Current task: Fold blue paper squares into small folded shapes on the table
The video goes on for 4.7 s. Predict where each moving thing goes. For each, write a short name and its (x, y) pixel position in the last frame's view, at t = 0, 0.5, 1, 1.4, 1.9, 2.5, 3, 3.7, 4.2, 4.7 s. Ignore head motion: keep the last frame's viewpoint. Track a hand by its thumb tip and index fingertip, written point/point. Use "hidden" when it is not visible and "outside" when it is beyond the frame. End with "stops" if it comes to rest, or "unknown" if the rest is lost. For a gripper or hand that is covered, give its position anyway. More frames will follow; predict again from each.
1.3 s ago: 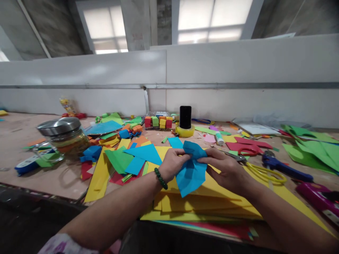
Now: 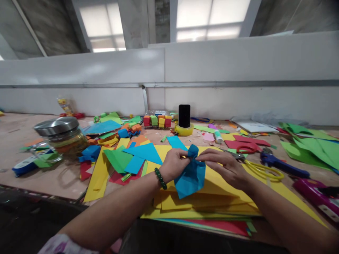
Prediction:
partly folded blue paper: (191, 173) (197, 173) (197, 173) (198, 176) (196, 171) (194, 173) (192, 173) (195, 173) (196, 166) (199, 163)
left hand: (190, 159)/(196, 163) (189, 159)/(196, 160) (189, 160)/(196, 164) (193, 161)/(196, 163) (195, 158)/(197, 158) (195, 162)/(200, 163) (189, 164)/(199, 163) (190, 159)/(198, 159) (192, 150)/(196, 146) (197, 154)/(198, 145)
right hand: (206, 159)/(195, 160) (197, 161)/(193, 162) (197, 158)/(196, 160) (196, 161)/(196, 162) (203, 163)/(198, 158) (203, 164)/(201, 163) (202, 162)/(201, 165) (200, 158)/(198, 160) (205, 156)/(207, 153) (213, 157)/(212, 154)

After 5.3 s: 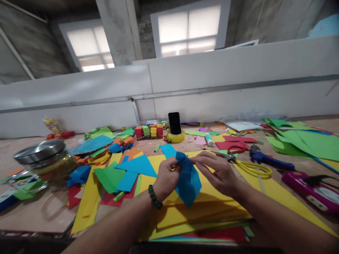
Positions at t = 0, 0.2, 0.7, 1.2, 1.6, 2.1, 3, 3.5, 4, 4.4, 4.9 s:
partly folded blue paper: (188, 179) (186, 183) (186, 184) (191, 187) (187, 180) (187, 181) (194, 180) (194, 182) (191, 183) (190, 177) (189, 174)
left hand: (187, 162)/(191, 164) (187, 167)/(190, 170) (182, 170)/(187, 174) (186, 172)/(187, 178) (181, 166)/(177, 172) (186, 169)/(189, 172) (182, 168)/(190, 164) (186, 167)/(190, 167) (183, 169)/(189, 167) (180, 163)/(185, 163) (179, 161)/(182, 162)
right hand: (197, 164)/(188, 163) (193, 163)/(188, 165) (195, 170)/(187, 172) (189, 168)/(190, 173) (192, 167)/(187, 163) (190, 167)/(188, 167) (190, 163)/(190, 164) (191, 165)/(192, 167) (192, 168)/(188, 167) (190, 165)/(192, 164) (190, 165)/(195, 167)

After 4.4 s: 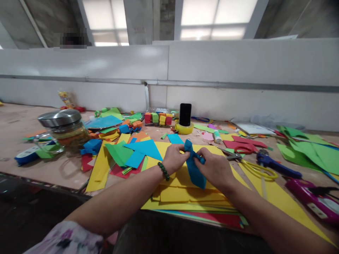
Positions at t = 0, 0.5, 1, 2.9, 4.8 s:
partly folded blue paper: (195, 167) (195, 164) (190, 157) (195, 173) (195, 178)
left hand: (188, 152)/(192, 153) (187, 150)/(190, 151) (182, 144)/(186, 146) (198, 154)/(202, 160) (188, 164)/(191, 164)
right hand: (196, 156)/(199, 155) (197, 156)/(202, 158) (199, 159)/(196, 157) (201, 161)/(201, 164) (195, 164)/(195, 166)

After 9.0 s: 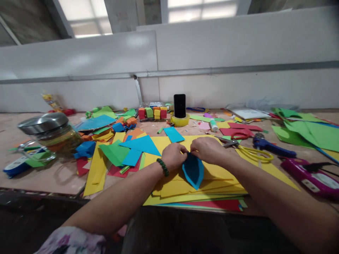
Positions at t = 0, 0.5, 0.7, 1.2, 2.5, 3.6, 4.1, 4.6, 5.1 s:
partly folded blue paper: (193, 170) (192, 169) (192, 169) (189, 164) (187, 153) (189, 155) (191, 152) (197, 133) (194, 142)
left hand: (184, 154)/(188, 153) (186, 155)/(188, 154) (187, 154)/(189, 154) (190, 142)/(187, 136) (181, 130)/(200, 145) (183, 133)/(200, 149) (182, 134)/(192, 141) (197, 148)/(194, 137) (184, 142)/(188, 136)
right hand: (195, 151)/(193, 153) (193, 151)/(192, 154) (195, 151)/(193, 153) (195, 146)/(195, 149) (198, 147)/(191, 135) (197, 146)/(194, 146) (198, 147)/(192, 137) (191, 140)/(189, 141) (184, 148)/(184, 158)

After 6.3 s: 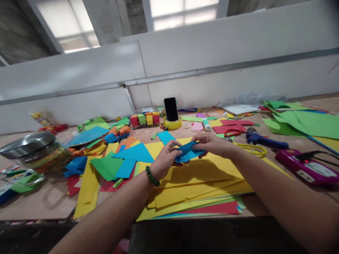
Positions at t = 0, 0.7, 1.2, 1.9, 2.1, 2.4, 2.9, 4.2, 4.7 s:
partly folded blue paper: (188, 152) (189, 154) (191, 153) (190, 154) (190, 155) (192, 156) (191, 159) (192, 167) (176, 144)
left hand: (184, 152)/(182, 146) (189, 153)/(184, 149) (183, 156)/(182, 151) (188, 153)/(183, 147) (185, 149)/(187, 147) (188, 151)/(188, 148) (192, 160)/(189, 146) (188, 165)/(191, 161) (179, 146)/(178, 143)
right hand: (190, 150)/(192, 147) (193, 148)/(190, 148) (201, 149)/(197, 148) (197, 151)/(193, 155) (198, 152)/(192, 156) (197, 153)/(189, 156) (195, 153)/(189, 145) (193, 159)/(185, 156) (187, 139)/(191, 143)

